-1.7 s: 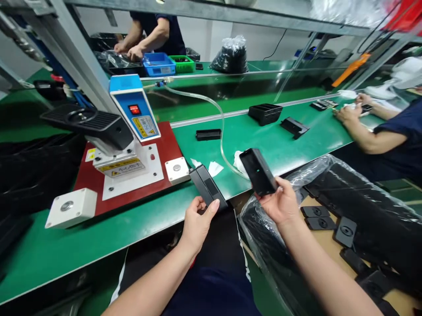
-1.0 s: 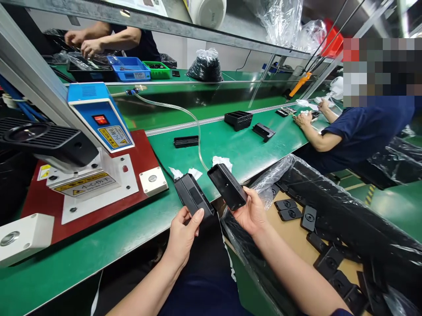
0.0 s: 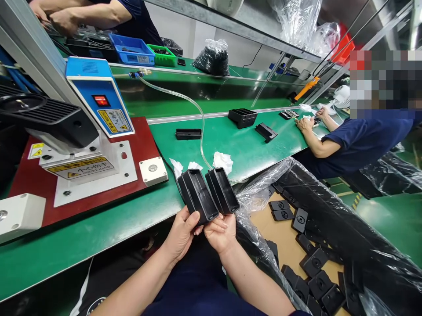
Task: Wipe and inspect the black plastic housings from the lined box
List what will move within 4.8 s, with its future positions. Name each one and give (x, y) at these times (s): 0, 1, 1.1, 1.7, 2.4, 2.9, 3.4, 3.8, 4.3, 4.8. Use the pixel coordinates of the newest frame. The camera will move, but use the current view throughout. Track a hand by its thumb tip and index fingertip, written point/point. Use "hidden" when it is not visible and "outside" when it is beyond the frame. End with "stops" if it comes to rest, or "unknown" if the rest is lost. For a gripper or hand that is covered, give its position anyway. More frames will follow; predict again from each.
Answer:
black plastic housing: (222, 190) (211, 193) (211, 193) (212, 185) stops
left hand: (200, 211)/(204, 211) (197, 204)/(201, 208) (197, 204)/(201, 208) (204, 207)/(199, 208) (207, 210)/(199, 208) stops
right hand: (218, 204)/(223, 214) (217, 199)/(215, 198) (219, 198)/(216, 197) (216, 206)/(219, 195) (222, 193)/(217, 199) (220, 195)/(216, 199) (221, 195)/(216, 198) (222, 195)/(216, 198) (221, 196)/(215, 198) (219, 198)/(215, 198)

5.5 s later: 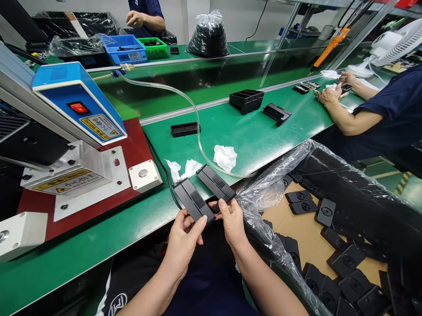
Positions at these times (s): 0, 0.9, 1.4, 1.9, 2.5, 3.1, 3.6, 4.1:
black plastic housing: (194, 201) (192, 203) (175, 209) (175, 206) stops
left hand: (206, 215)/(199, 210) (204, 217)/(199, 212) (187, 225)/(186, 228) (181, 224)/(176, 228) (183, 223)/(175, 224) (182, 221)/(174, 226) (183, 222)/(174, 226) (186, 219)/(183, 222)
right hand: (219, 200)/(218, 197) (220, 199)/(218, 196) (228, 208)/(230, 194) (230, 212)/(221, 204) (229, 211)/(222, 203) (229, 210)/(222, 203) (228, 211)/(221, 204) (230, 206)/(222, 198)

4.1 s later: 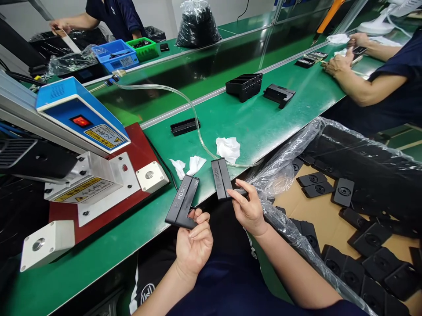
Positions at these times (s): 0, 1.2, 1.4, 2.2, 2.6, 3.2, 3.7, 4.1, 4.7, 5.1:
black plastic housing: (183, 201) (191, 203) (191, 203) (198, 201) (196, 193) (199, 196) (200, 196) (201, 203) stops
left hand: (197, 214)/(194, 216) (211, 215)/(206, 214) (211, 214)/(206, 215) (216, 210)/(217, 209) (217, 203)/(214, 206) (218, 203)/(217, 201) stops

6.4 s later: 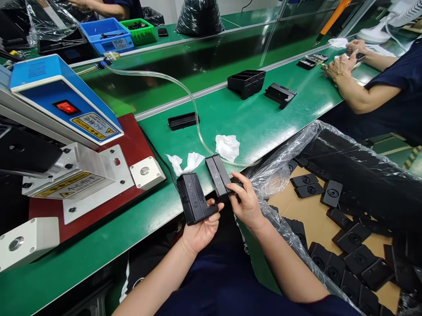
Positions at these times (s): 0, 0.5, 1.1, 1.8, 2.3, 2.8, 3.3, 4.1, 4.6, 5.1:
black plastic housing: (193, 198) (194, 197) (196, 196) (190, 199) (189, 200) (185, 202) stops
black plastic housing: (219, 176) (219, 175) (220, 178) (219, 177) (217, 182) (215, 189) stops
left hand: (208, 204)/(212, 202) (200, 211)/(207, 203) (194, 210)/(202, 202) (187, 209)/(203, 212) (184, 211)/(201, 211) (183, 213)/(199, 213) stops
right hand: (236, 193)/(226, 185) (236, 193)/(228, 184) (233, 196)/(233, 182) (233, 186)/(236, 188) (232, 192)/(234, 190) (234, 198)/(232, 200) stops

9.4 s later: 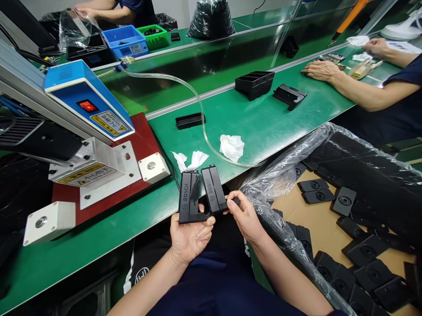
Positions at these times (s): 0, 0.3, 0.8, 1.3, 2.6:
black plastic housing: (189, 197) (189, 198) (190, 197) (191, 197) (195, 188)
black plastic housing: (214, 190) (214, 190) (215, 189) (217, 188) (230, 188)
left hand: (185, 209)/(202, 210) (184, 209)/(202, 210) (187, 209)/(203, 209) (188, 210)/(203, 209) (193, 207)/(209, 192)
right hand: (228, 201)/(228, 201) (228, 201)/(228, 200) (230, 200)/(230, 201) (232, 198)/(232, 199) (252, 203)/(249, 198)

